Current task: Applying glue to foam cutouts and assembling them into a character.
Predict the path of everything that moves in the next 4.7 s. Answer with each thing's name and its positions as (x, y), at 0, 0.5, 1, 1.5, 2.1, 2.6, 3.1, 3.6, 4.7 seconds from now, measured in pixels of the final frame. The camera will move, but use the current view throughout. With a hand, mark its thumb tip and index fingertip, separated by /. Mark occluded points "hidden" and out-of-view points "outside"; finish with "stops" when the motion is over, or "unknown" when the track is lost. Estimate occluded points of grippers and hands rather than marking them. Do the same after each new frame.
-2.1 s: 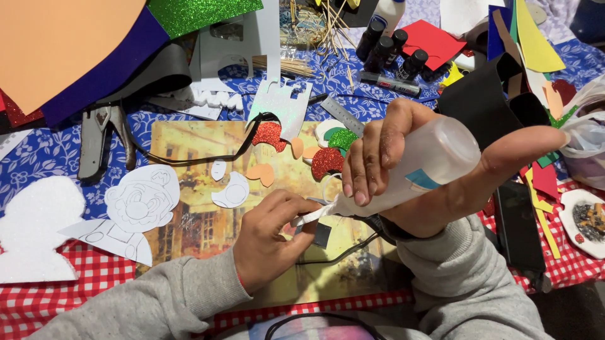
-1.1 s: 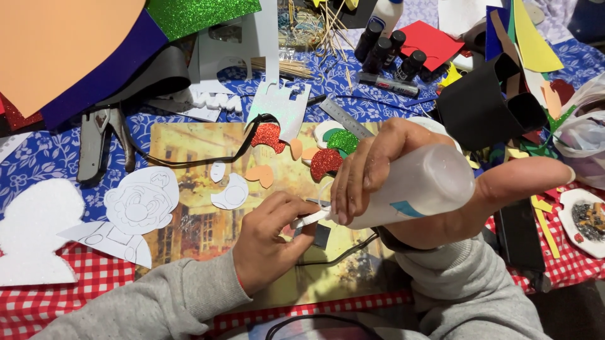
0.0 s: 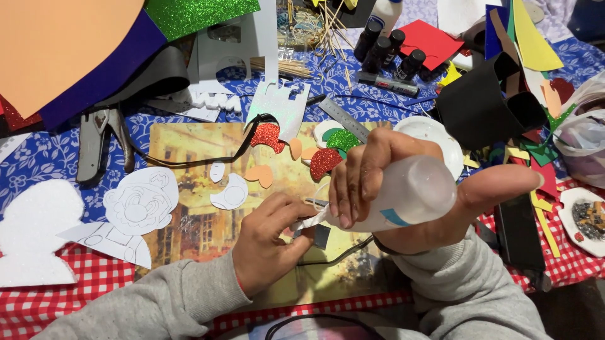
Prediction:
right hand: (558, 181)/(374, 198) (570, 173)/(381, 190) (554, 176)/(371, 194) (553, 176)/(372, 189) (559, 204)/(370, 202) (557, 195)/(370, 196) (548, 199)/(366, 202) (547, 194)/(369, 204) (551, 190)/(368, 198)

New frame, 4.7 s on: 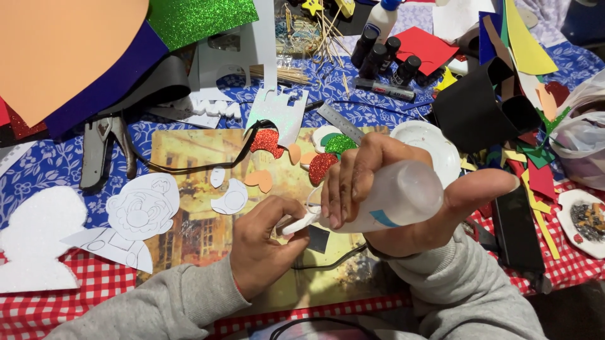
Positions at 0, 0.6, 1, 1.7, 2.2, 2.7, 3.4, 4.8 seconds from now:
translucent glue bottle: (388, 198) (384, 199) (385, 200) (379, 206) (373, 205) (374, 203) (375, 205) (371, 208)
right hand: (537, 186)/(360, 196) (530, 189)/(356, 195) (530, 190)/(357, 196) (517, 201)/(351, 201) (492, 197)/(345, 199) stops

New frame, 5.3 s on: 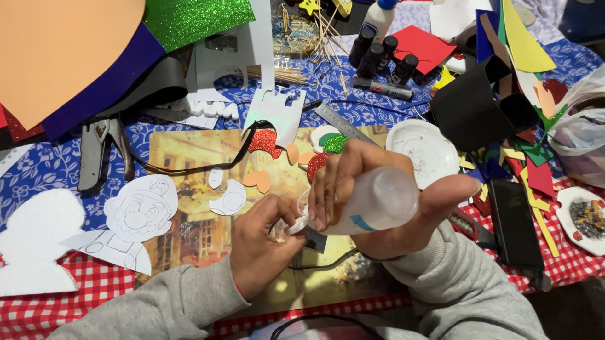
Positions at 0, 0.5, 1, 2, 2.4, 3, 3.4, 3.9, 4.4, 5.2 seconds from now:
translucent glue bottle: (371, 203) (369, 206) (373, 205) (401, 158) (377, 108) (383, 128) (565, 112) (398, 130) (397, 121) (392, 97)
white foam mushroom cutout: (298, 226) (299, 225) (299, 222) (301, 210) (292, 199) (270, 186) (212, 150) (212, 142) (190, 144) (186, 148)
left hand: (304, 229)/(289, 222) (301, 229)/(288, 223) (301, 230)/(286, 226) (301, 224)/(281, 222) (286, 209)/(269, 195) (263, 182)/(261, 162) (212, 146)/(214, 127) (216, 136)/(216, 134) (192, 144)/(173, 129) (278, 147)/(277, 147)
right hand: (490, 191)/(345, 196) (478, 198)/(342, 200) (490, 200)/(348, 196) (542, 136)/(383, 150) (437, 65)/(388, 81) (434, 92)/(395, 102) (554, 154)/(509, 132) (390, 154)/(390, 123) (390, 145)/(391, 114) (378, 114)/(395, 91)

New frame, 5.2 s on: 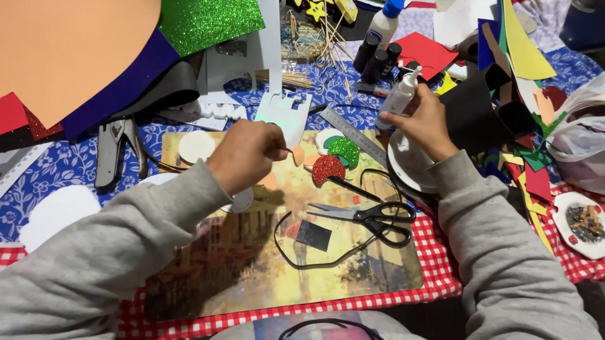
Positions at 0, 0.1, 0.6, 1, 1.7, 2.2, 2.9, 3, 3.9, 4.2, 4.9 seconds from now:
white foam mushroom cutout: (326, 139) (326, 139) (333, 137) (337, 136) (306, 189) (300, 208) (290, 216) (289, 216) (301, 228) stops
small dark sandpaper square: (314, 235) (314, 235) (314, 235) (314, 235) (314, 235) (307, 237) (316, 185) (317, 196) (329, 194) (318, 206) (325, 207)
left hand: (283, 150)/(282, 150) (280, 152)/(287, 151) (332, 137)/(321, 126) (330, 145)/(325, 130) (300, 189)/(303, 165) (289, 201)/(294, 184) (290, 241)/(274, 225) (292, 241)/(274, 226) (288, 240)/(297, 216) stops
right hand: (383, 115)/(401, 92) (384, 113)/(401, 90) (383, 118)/(404, 93) (390, 147)/(396, 143) (329, 238)/(328, 231) (311, 252)/(319, 228) (312, 190)/(311, 178) (310, 199)/(302, 187) (331, 213)/(329, 194) (322, 223)/(322, 206) (327, 224)/(325, 210)

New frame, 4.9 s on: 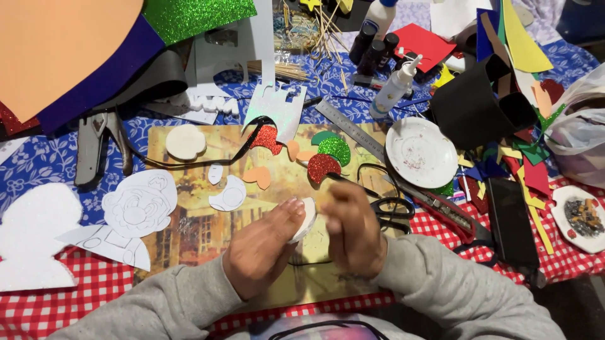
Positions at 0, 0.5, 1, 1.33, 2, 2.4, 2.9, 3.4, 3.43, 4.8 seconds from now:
small dark sandpaper square: (326, 198) (326, 196) (328, 214) hidden hidden hidden hidden hidden hidden hidden
left hand: (290, 232)/(297, 207) (289, 231)/(295, 204) (289, 230)/(297, 205) (289, 231)/(298, 205) (290, 230)/(293, 205) (288, 232)/(295, 207) (286, 238)/(299, 217) (288, 235)/(296, 213) (289, 235)/(296, 212) (286, 237)/(300, 219)
right hand: (328, 216)/(326, 201) (327, 216)/(326, 202) (320, 217)/(327, 200) (334, 218)/(320, 211) (337, 211)/(315, 198) (337, 217)/(316, 200) (345, 210)/(325, 187) (338, 220)/(318, 197) (336, 214)/(319, 191) (342, 205)/(323, 190)

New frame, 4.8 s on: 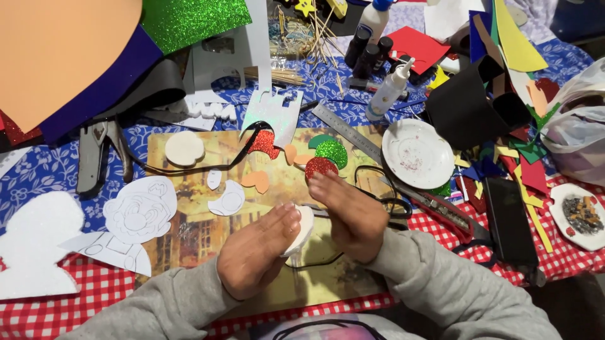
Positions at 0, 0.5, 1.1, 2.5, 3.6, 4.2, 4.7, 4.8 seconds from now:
white foam mushroom cutout: (301, 229) (299, 226) (295, 228) (287, 224) (290, 221) (289, 225) (290, 219) (291, 218)
left hand: (282, 239)/(294, 221) (281, 237)/(293, 219) (284, 238)/(289, 217) (294, 234)/(289, 203) (292, 236)/(290, 206) (288, 236)/(289, 203) stops
right hand: (337, 206)/(317, 192) (340, 217)/(311, 205) (335, 232)/(313, 204) (325, 220)/(298, 197) (324, 222)/(302, 194) (331, 223)/(307, 195) (314, 221)/(307, 184) (324, 224)/(309, 190)

